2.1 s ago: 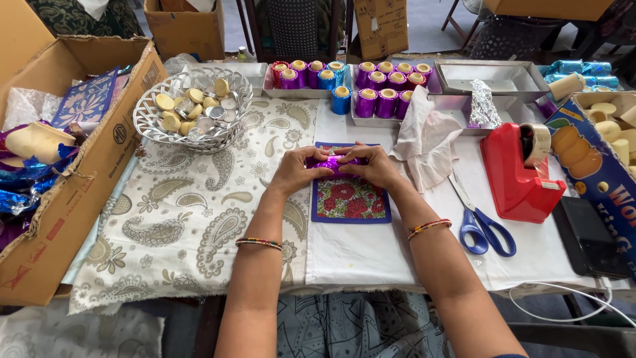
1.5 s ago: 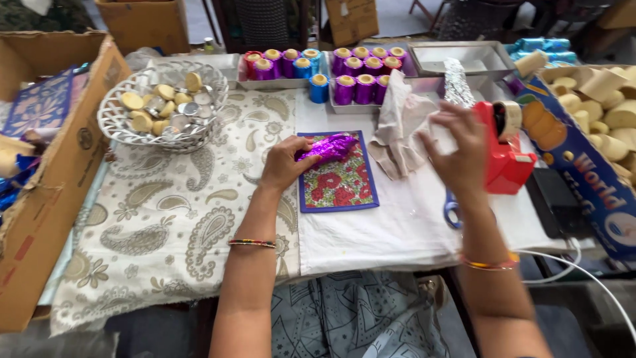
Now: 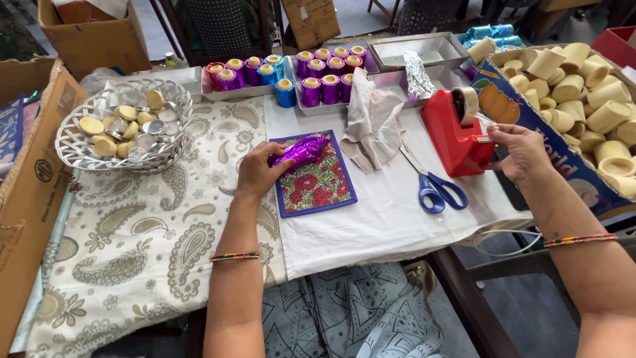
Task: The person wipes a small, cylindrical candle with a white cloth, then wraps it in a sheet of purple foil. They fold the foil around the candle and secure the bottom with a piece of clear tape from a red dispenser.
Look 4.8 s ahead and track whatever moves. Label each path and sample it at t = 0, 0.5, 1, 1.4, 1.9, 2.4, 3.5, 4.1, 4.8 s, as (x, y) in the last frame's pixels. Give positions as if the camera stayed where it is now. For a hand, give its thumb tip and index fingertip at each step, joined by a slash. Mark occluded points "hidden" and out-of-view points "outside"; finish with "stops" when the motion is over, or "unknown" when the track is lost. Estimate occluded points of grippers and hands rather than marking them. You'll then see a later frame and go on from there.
piece of clear tape: (485, 122) (483, 131) (484, 138) (471, 159) (304, 136) (293, 145) hidden hidden hidden
right hand: (491, 126)/(491, 125) (494, 135)/(499, 127) (485, 143)/(502, 134) (465, 162)/(480, 152) (304, 136)/(312, 119) (294, 144)/(305, 128) (295, 142)/(310, 140) (288, 158)/(313, 138) (297, 167)/(286, 129)

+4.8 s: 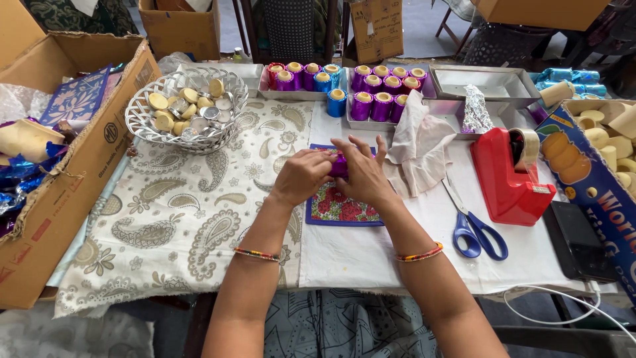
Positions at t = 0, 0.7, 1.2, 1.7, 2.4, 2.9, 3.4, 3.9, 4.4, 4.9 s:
candle wrapped in purple foil: (339, 166) (324, 153) (328, 164) (329, 162) (330, 169) (325, 164) stops
left hand: (333, 176)/(329, 166) (334, 168)/(299, 115) (333, 178)/(316, 123) (331, 179)/(314, 126) (336, 172)/(324, 133) (322, 158)/(316, 130) (326, 164)/(315, 130) (322, 160)/(307, 129) (324, 161)/(314, 133) (326, 159)/(313, 131)
right hand: (338, 179)/(335, 141) (325, 177)/(338, 134) (322, 178)/(333, 147) (345, 155)/(354, 128) (337, 155)/(350, 133) (339, 153)/(338, 153) (334, 160)/(338, 155) (329, 165)/(335, 160) (329, 162)/(334, 159) (331, 159)/(334, 155)

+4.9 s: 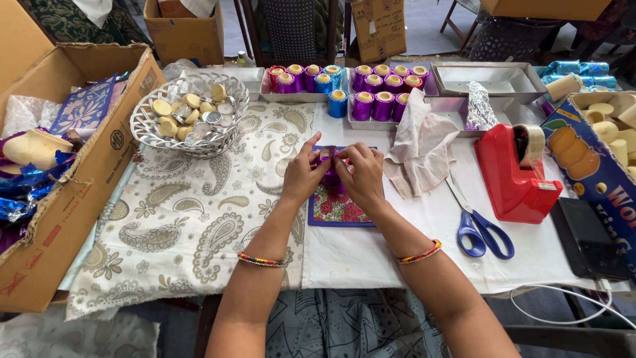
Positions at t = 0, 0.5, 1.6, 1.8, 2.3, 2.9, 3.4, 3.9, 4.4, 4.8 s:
left hand: (331, 160)/(317, 132) (326, 157)/(317, 132) (336, 173)/(319, 137) (333, 170)/(318, 139) (332, 165)/(325, 161) (328, 163)/(324, 149) (327, 166)/(328, 160) (327, 165)/(327, 159) (330, 169)/(330, 165) (321, 179)/(330, 170)
right hand: (336, 160)/(339, 156) (333, 166)/(335, 161) (340, 170)/(344, 152) (340, 160)/(343, 153) (338, 161)/(336, 157) (335, 163)/(335, 156) (335, 168)/(331, 160) (325, 176)/(333, 143) (328, 179)/(330, 161) (327, 179)/(334, 155)

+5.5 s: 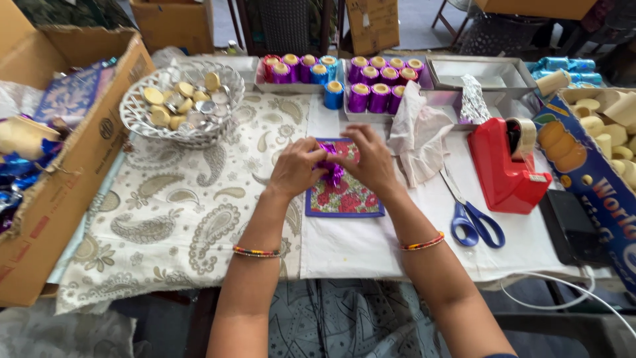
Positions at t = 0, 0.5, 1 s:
right hand: (331, 159)/(345, 135) (517, 161)/(538, 155) (543, 165)/(538, 168)

